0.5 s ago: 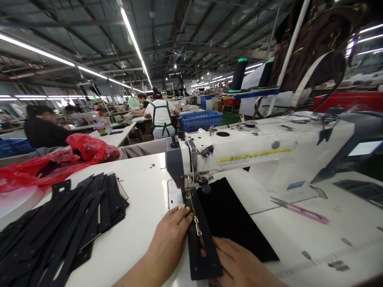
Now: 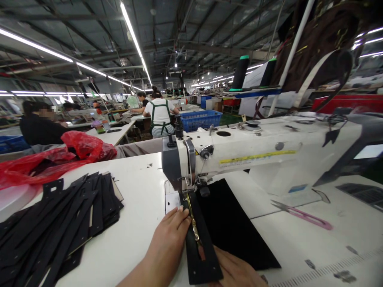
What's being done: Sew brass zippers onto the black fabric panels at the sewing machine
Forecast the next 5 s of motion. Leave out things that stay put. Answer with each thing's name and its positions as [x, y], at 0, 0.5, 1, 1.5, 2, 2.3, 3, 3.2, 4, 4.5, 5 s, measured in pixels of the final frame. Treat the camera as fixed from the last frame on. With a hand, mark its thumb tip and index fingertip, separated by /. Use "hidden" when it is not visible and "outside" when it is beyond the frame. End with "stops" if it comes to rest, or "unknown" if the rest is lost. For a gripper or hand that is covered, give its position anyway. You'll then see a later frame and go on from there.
black fabric panel with brass zipper: [217, 228] [213, 215] [211, 207] [203, 215] [203, 216] [203, 215] [211, 207] [211, 203] [207, 190] stops
left hand: [184, 225]/[193, 219] [188, 211]/[192, 209] [182, 210]/[190, 205] [177, 220]/[188, 213] [185, 216]/[192, 215] [183, 216]/[192, 215] [188, 227]/[198, 226] [188, 221]/[196, 222] [182, 205]/[189, 205] [182, 210]/[188, 210] [182, 207]/[187, 206]
right hand: [213, 276]/[197, 260] [207, 247]/[193, 240] [203, 231]/[191, 229] [193, 213]/[187, 216] [195, 201]/[196, 205] unknown

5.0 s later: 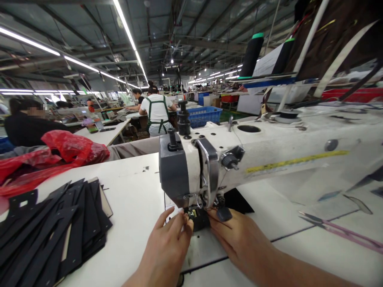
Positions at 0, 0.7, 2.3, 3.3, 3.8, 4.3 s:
black fabric panel with brass zipper: [217, 204] [212, 203] [248, 233] [242, 236] [239, 235] [246, 250]
left hand: [188, 230]/[193, 226] [188, 224]/[191, 223] [207, 274]/[222, 251] outside outside [193, 239]/[195, 229]
right hand: [215, 225]/[204, 226] [212, 221]/[205, 222] outside unknown

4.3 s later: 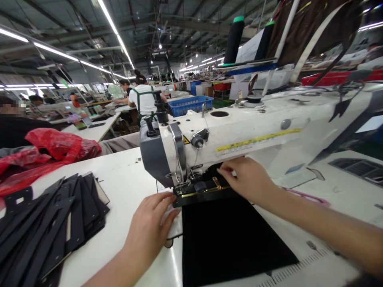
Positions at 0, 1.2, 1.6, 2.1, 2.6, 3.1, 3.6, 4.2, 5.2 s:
black fabric panel with brass zipper: [220, 214] [217, 228] [221, 228] [216, 226] [218, 224] [220, 227] [218, 221] [221, 217] [217, 219]
left hand: [178, 211]/[181, 204] [177, 206]/[183, 203] [179, 206]/[182, 204] [177, 205]/[180, 204] [177, 205]/[181, 202] [177, 197]/[179, 200] [177, 205]/[180, 204] stops
right hand: [214, 178]/[217, 184] [192, 202]/[186, 199] [192, 201]/[188, 198] [191, 202]/[186, 200] [190, 203]/[185, 198] [190, 200]/[187, 200] [189, 206]/[186, 199] [185, 208]/[184, 195] [189, 205]/[184, 199]

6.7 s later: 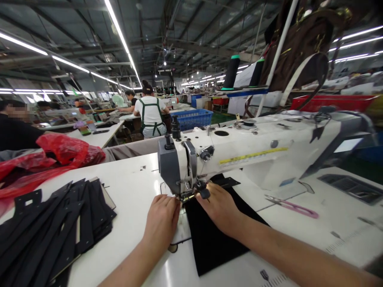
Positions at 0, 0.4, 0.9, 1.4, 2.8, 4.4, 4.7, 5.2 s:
black fabric panel with brass zipper: [217, 226] [224, 229] [222, 229] [222, 229] [209, 234] [225, 247] [219, 240] [220, 234]
left hand: [179, 202]/[181, 208] [182, 203]/[182, 208] [182, 202]/[181, 207] [183, 206]/[185, 209] [181, 228]/[188, 221] [186, 274]/outside [183, 242]/[195, 235] [185, 228]/[193, 221]
right hand: [201, 198]/[197, 202] [193, 211]/[191, 204] [195, 213]/[188, 206] [195, 215]/[192, 212] [217, 261]/[207, 232] [214, 198]/[210, 192] [217, 189]/[209, 184] [223, 193]/[215, 191]

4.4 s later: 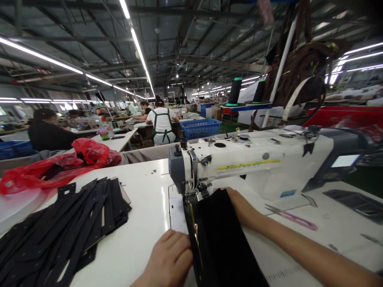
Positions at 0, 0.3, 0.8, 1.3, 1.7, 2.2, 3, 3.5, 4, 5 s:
black fabric panel with brass zipper: [220, 239] [217, 235] [218, 231] [217, 227] [220, 228] [214, 229] [208, 224] [209, 225] [217, 232] [220, 237]
left hand: [187, 251]/[189, 267] [186, 232]/[196, 228] [188, 223]/[195, 218] [185, 227]/[195, 219] [187, 221]/[194, 217] [185, 221]/[196, 214] [185, 221]/[195, 214] [184, 224]/[193, 214] [196, 264]/[201, 251] [200, 266]/[204, 258]
right hand: [214, 199]/[212, 195] [218, 193]/[212, 189] [223, 197]/[217, 195] [224, 187]/[223, 198] [214, 193]/[214, 197] [202, 211]/[193, 203] [201, 213]/[190, 205] [197, 232]/[196, 228] [216, 262]/[207, 258] [214, 283]/[207, 276]

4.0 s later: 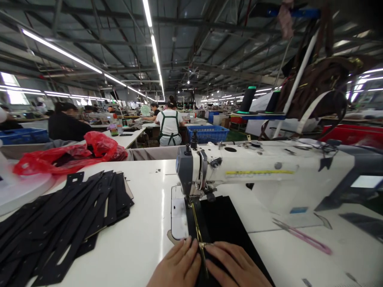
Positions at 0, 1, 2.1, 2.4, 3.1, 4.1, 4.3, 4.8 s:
black fabric panel with brass zipper: [220, 238] [224, 243] [214, 227] [210, 220] [210, 214] [211, 219] [211, 214] [215, 211]
left hand: [196, 268]/[202, 255] [199, 270]/[205, 263] [194, 236]/[199, 234] [193, 226]/[197, 225] [194, 225]/[197, 222] [189, 226]/[200, 219] [184, 226]/[195, 216] [190, 226]/[197, 224]
right hand: [217, 268]/[208, 264] outside/[206, 282] [204, 227]/[196, 211] [202, 218]/[194, 206] [199, 212]/[192, 205] [198, 196]/[201, 202] [201, 211]/[199, 209] [203, 239]/[194, 225]

